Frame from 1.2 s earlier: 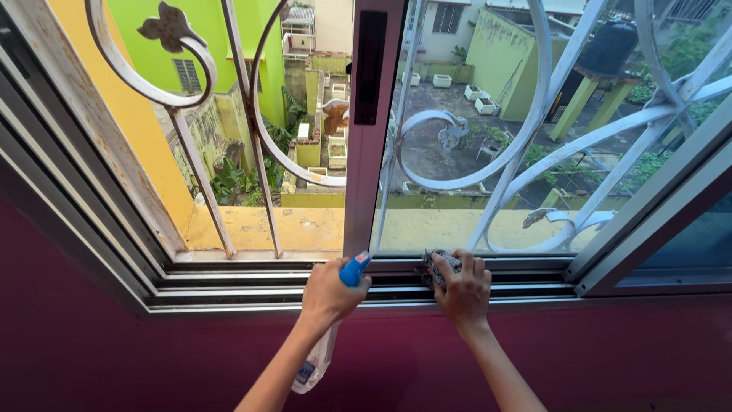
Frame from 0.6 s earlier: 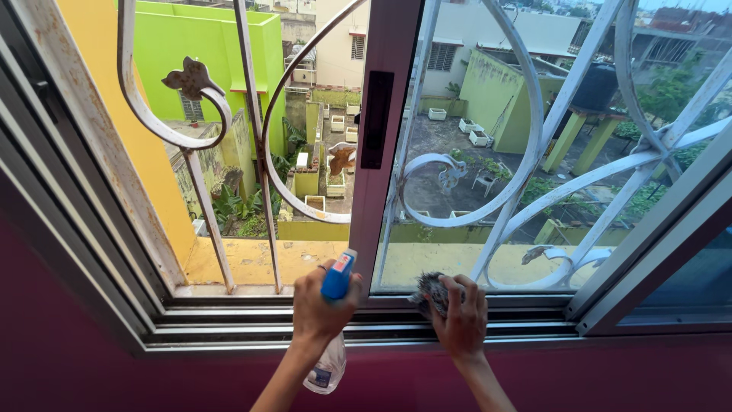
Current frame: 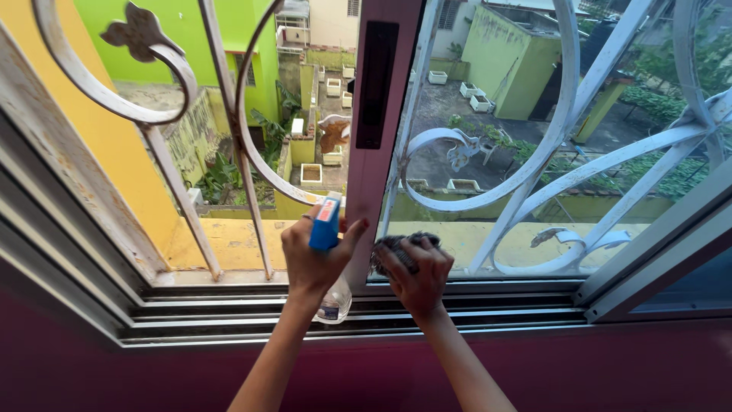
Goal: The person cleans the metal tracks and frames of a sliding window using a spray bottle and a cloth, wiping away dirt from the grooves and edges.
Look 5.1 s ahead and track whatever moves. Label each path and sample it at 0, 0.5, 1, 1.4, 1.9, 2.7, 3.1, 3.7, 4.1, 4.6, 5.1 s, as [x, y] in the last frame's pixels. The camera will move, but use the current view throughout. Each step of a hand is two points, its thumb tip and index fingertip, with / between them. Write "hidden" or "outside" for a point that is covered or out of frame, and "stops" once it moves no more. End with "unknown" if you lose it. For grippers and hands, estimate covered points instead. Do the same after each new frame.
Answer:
clear spray bottle with blue nozzle: [329, 261] [335, 255] [336, 253] [338, 251] [338, 253] [336, 247] [336, 247] [342, 253] [374, 257] [445, 237] [424, 240]
dark grey cleaning cloth: [400, 253] [394, 287] [421, 288] [386, 286] [398, 252] [446, 62] [422, 139] [408, 231] [423, 264] [491, 215] [511, 102]
left hand: [363, 223]/[342, 226] [363, 220]/[339, 221] [366, 212]/[348, 218] [366, 206]/[350, 214] [361, 210]/[351, 209] [362, 204]/[349, 206] [363, 206]/[349, 209] [367, 206]/[352, 212] [408, 196]/[394, 208] [490, 172]/[464, 195] [457, 190]/[438, 204]
right hand: [386, 259]/[381, 249] [396, 297]/[384, 284] [413, 292]/[413, 276] [381, 291]/[379, 271] [389, 250]/[396, 235] [427, 61]/[436, 32] [406, 130]/[423, 106] [395, 230]/[400, 211] [414, 261]/[413, 243] [476, 207]/[484, 187] [501, 93]/[514, 67]

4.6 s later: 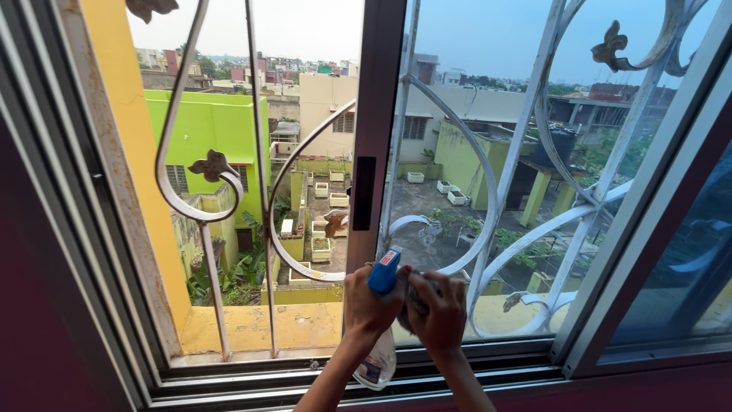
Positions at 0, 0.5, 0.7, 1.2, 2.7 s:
clear spray bottle with blue nozzle: [379, 323] [366, 326] [361, 325] [361, 327] [270, 362]
dark grey cleaning cloth: [420, 301] [418, 217] [424, 192] [408, 266] [366, 247]
left hand: [407, 268]/[392, 287] [389, 282]/[377, 294] [386, 288]/[374, 300] [382, 289]/[373, 295] [290, 316]/[284, 319]
right hand: [409, 295]/[412, 279] [411, 210]/[416, 194] [416, 182]/[424, 169] [401, 257]/[408, 244] [353, 239]/[365, 223]

